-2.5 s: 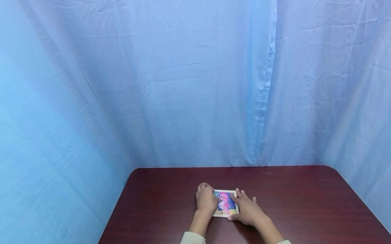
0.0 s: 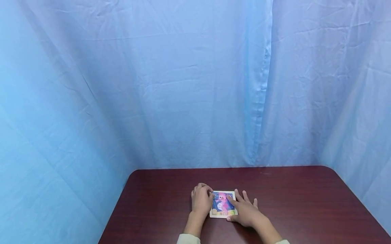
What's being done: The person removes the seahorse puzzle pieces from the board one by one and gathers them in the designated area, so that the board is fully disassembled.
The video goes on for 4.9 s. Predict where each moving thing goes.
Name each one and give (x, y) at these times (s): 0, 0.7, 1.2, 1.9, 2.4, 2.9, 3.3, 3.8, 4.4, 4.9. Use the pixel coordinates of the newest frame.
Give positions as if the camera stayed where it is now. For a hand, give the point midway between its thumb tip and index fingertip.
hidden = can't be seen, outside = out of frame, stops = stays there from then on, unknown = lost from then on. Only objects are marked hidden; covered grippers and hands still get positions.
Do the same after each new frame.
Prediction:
blue and green corner puzzle piece: (216, 196) (211, 195) (199, 196) (185, 196) (182, 195) stops
left hand: (216, 192) (211, 190) (199, 191) (186, 191) (184, 190) (185, 187) (196, 188) (206, 190) (217, 191) (220, 197)

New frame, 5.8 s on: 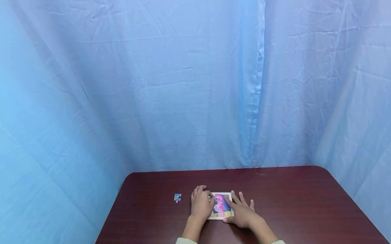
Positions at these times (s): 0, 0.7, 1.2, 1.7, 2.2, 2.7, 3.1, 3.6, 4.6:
pink seahorse head puzzle piece: (219, 198) (219, 198) (215, 197) (212, 198) (208, 195) (202, 195) (196, 196) (192, 196) (187, 197)
left hand: (216, 197) (216, 197) (213, 196) (210, 197) (206, 195) (200, 195) (195, 194) (190, 194) (184, 193)

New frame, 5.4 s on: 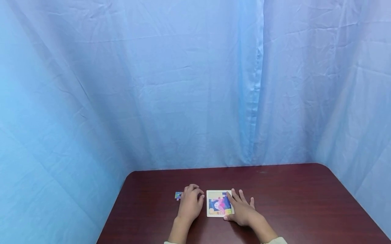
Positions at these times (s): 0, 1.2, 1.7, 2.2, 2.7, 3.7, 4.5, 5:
left hand: (207, 194) (216, 200) stops

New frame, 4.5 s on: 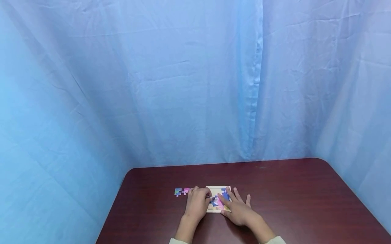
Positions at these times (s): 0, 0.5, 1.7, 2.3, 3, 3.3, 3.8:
blue and white edge puzzle piece: (213, 199) (213, 199) (207, 198) (203, 198) (194, 199) (189, 200) (182, 201)
left hand: (214, 196) (214, 195) (209, 197) (205, 195) (196, 195) (191, 195) (184, 196)

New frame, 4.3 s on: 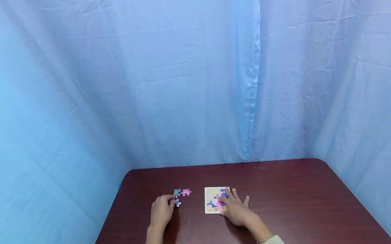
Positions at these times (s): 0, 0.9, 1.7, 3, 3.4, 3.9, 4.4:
left hand: (179, 197) (179, 196) (197, 195) (214, 202) stops

